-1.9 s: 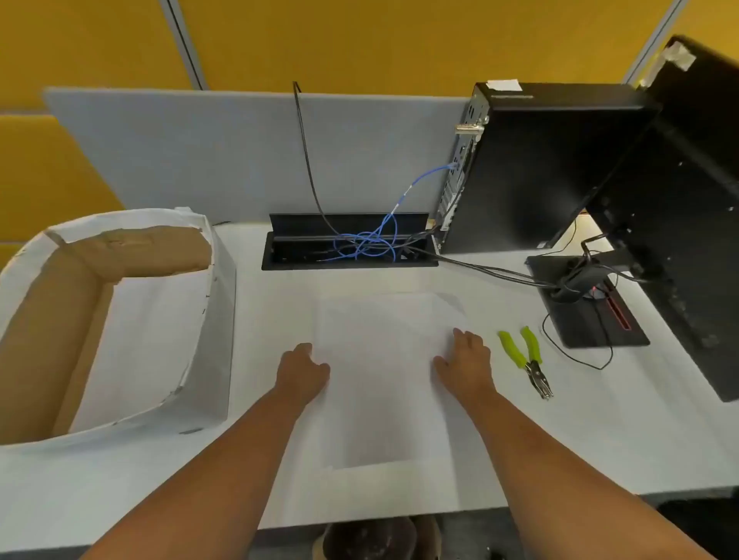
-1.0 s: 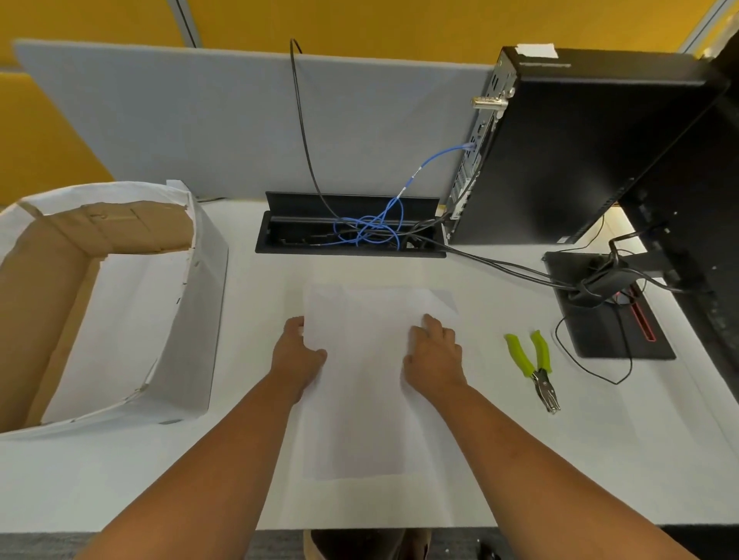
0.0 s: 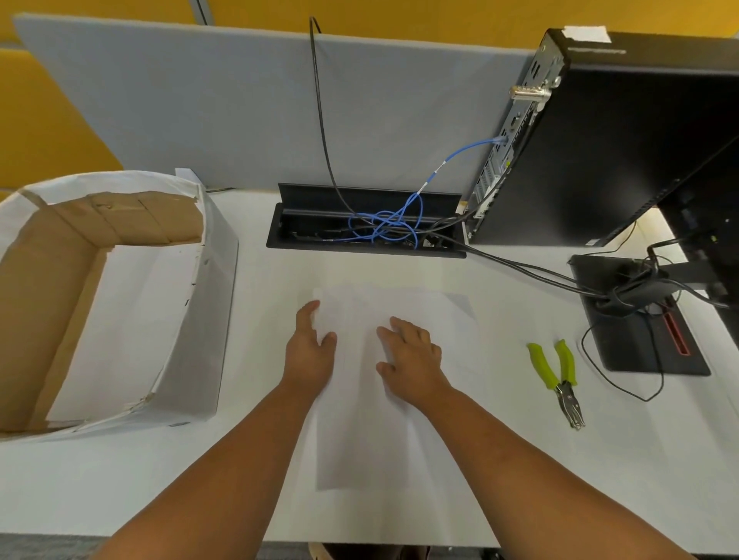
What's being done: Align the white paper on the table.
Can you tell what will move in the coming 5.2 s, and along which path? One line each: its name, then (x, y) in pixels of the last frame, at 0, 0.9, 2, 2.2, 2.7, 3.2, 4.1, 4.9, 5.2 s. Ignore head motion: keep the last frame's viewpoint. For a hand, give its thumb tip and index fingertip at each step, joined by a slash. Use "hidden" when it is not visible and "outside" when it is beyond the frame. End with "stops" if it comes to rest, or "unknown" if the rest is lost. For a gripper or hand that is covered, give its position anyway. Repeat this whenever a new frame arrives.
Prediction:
stack of white paper sheets: (381, 384) (381, 388) (380, 396) (379, 394) (376, 396) (377, 393) (380, 311) (384, 308) (384, 348)
left hand: (331, 331)/(320, 304) (350, 352)/(314, 303) (332, 355)/(324, 328) (335, 352)/(323, 324) (334, 325)/(308, 278) (324, 310)/(315, 290) (331, 305)/(322, 284) (327, 303)/(321, 281) (326, 313)/(321, 300)
right hand: (378, 359)/(382, 324) (388, 352)/(396, 320) (434, 320)/(431, 311) (429, 320)/(428, 312) (439, 302)/(424, 287) (424, 297)/(433, 277) (437, 288)/(434, 284) (439, 297)/(442, 271) (431, 328)/(432, 307)

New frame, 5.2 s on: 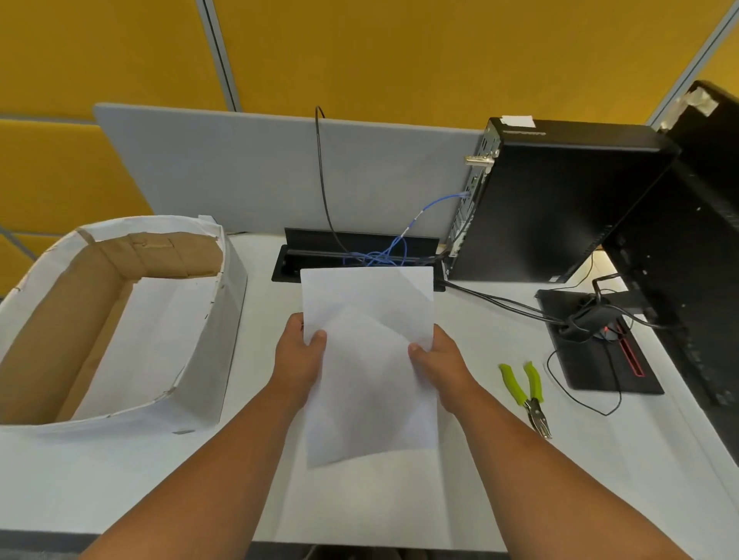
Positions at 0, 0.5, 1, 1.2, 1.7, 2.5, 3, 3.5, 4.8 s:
stack of white paper sheets: (369, 361) (371, 387) (373, 415) (373, 419) (370, 413) (369, 412) (371, 408) (375, 416) (379, 424)
left hand: (321, 329)/(317, 318) (323, 349)/(321, 334) (324, 366)/(325, 352) (326, 371)/(325, 355) (324, 336)/(323, 318) (325, 332)/(320, 322) (327, 336)/(323, 327) (331, 353)/(329, 341) (334, 360)/(336, 351)
right hand: (410, 345)/(411, 328) (414, 327)/(410, 326) (419, 343)/(422, 324) (422, 341)/(413, 323) (419, 336)/(410, 316) (416, 326)/(411, 317) (415, 324)/(421, 313) (423, 339)/(419, 343) (487, 395)/(510, 364)

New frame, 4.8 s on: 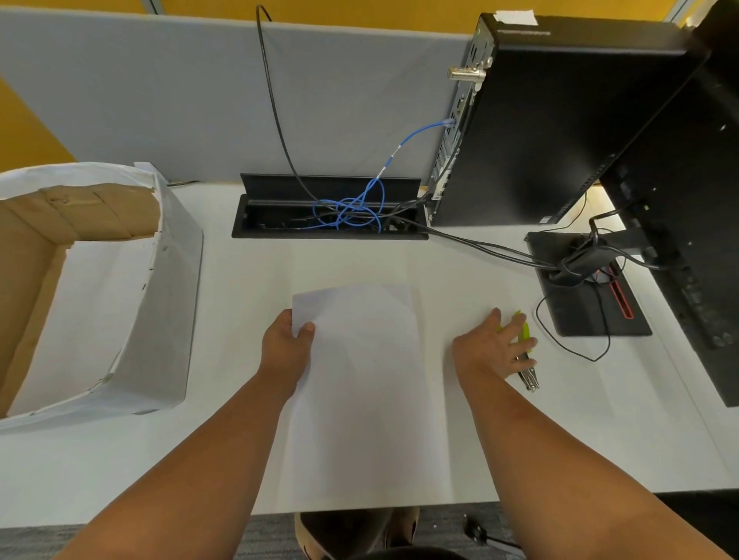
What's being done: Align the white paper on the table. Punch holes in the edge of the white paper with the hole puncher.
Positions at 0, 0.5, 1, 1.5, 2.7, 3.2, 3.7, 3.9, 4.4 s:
stack of white paper sheets: (360, 387) (361, 388) (356, 390) (354, 397) (348, 393) stops
green-handled hole puncher: (517, 352) (476, 342) (403, 313) (381, 337) (347, 263) (344, 264) (335, 272) (333, 273) (327, 270)
right hand: (474, 348)/(498, 314) (455, 329)/(467, 323) (413, 278)/(403, 284) (399, 302)/(381, 303) (358, 248)/(362, 238) (356, 249)/(359, 239) (346, 247)/(342, 241) (344, 243)/(338, 243) (333, 240)/(330, 240)

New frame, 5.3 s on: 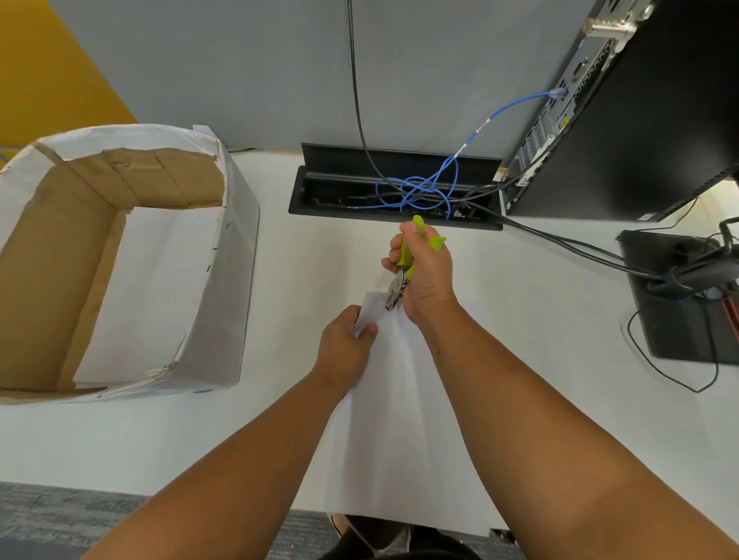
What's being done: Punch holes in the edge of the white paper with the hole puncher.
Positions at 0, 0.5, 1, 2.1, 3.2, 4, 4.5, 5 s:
stack of white paper sheets: (403, 401) (401, 403) (402, 404) (426, 457) (424, 460) (427, 454) (429, 445) (422, 441)
green-handled hole puncher: (406, 268) (406, 268) (406, 267) (407, 308) (403, 309) (411, 308) (417, 300) (407, 297)
left hand: (371, 320)/(372, 317) (371, 321)/(374, 318) (372, 320)/(373, 317) (383, 370)/(388, 366) (385, 367)/(390, 366) (385, 369)/(389, 366) (383, 360)/(383, 356) (372, 358)/(377, 361)
right hand: (407, 227)/(398, 231) (408, 224)/(400, 220) (408, 224)/(397, 232) (402, 268)/(398, 279) (392, 270)/(390, 281) (406, 267)/(418, 270) (420, 259)/(406, 267) (401, 265)/(398, 263)

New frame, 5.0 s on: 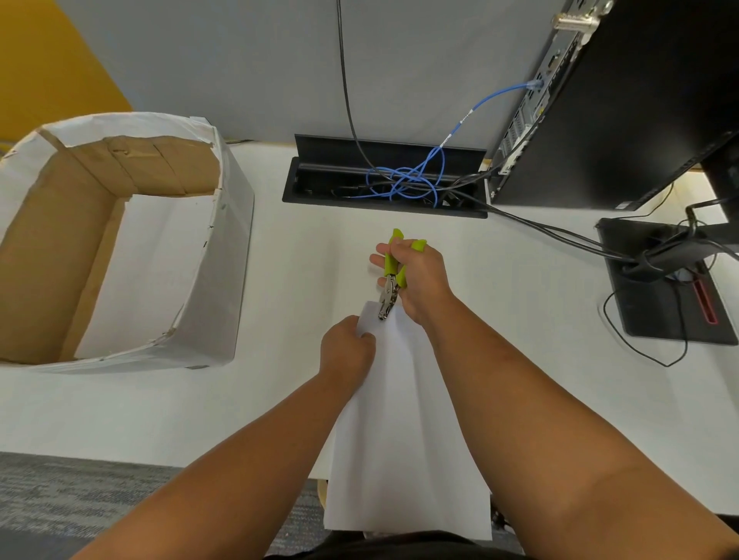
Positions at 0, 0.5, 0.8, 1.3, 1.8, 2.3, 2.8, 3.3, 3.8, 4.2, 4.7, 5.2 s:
stack of white paper sheets: (408, 412) (400, 408) (393, 406) (396, 407) (395, 407) (396, 407) (395, 411) (396, 412) (395, 415) stops
green-handled hole puncher: (394, 277) (390, 275) (386, 275) (399, 275) (417, 277) (417, 275) (414, 283) (415, 286) (415, 290) stops
left hand: (361, 335)/(366, 339) (361, 319)/(358, 339) (366, 305)/(364, 328) (361, 311)/(363, 331) (357, 310)/(366, 320) (355, 310)/(366, 318) (357, 314)/(368, 323) (357, 314)/(363, 330) (357, 317)/(358, 337) (357, 319)/(360, 338) stops
right hand: (388, 247)/(386, 245) (387, 245)/(382, 245) (379, 245)/(375, 246) (397, 241)/(389, 246) (419, 232)/(409, 245) (418, 229)/(421, 235) (412, 240)/(406, 245) (414, 243)/(408, 248) (413, 249)/(407, 253) (412, 251)/(408, 260) (409, 256)/(407, 263) (411, 256)/(410, 266)

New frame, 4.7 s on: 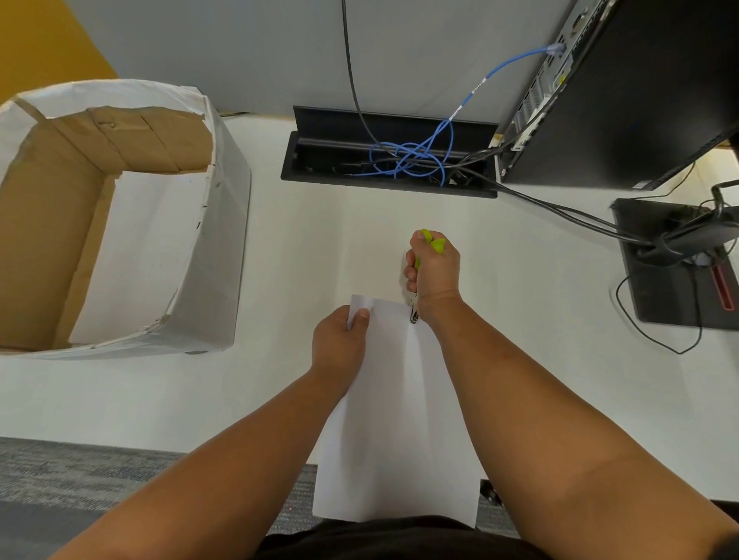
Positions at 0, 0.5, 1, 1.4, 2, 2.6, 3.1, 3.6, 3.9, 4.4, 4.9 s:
left hand: (359, 307)/(368, 321) (359, 308)/(368, 324) (360, 307)/(368, 325) (358, 306)/(366, 323) (357, 303)/(362, 325) (355, 304)/(357, 326) (352, 300)/(350, 323) (348, 304)/(344, 329) (357, 302)/(361, 322) (352, 301)/(340, 290) (393, 294)/(385, 299)
right hand: (415, 238)/(413, 246) (417, 238)/(416, 248) (423, 232)/(419, 243) (427, 236)/(419, 241) (399, 250)/(397, 247) (397, 254)/(392, 245) (401, 254)/(397, 237) (402, 253)/(401, 237) (408, 266)/(402, 240) (400, 269)/(393, 248) (400, 268)/(391, 247)

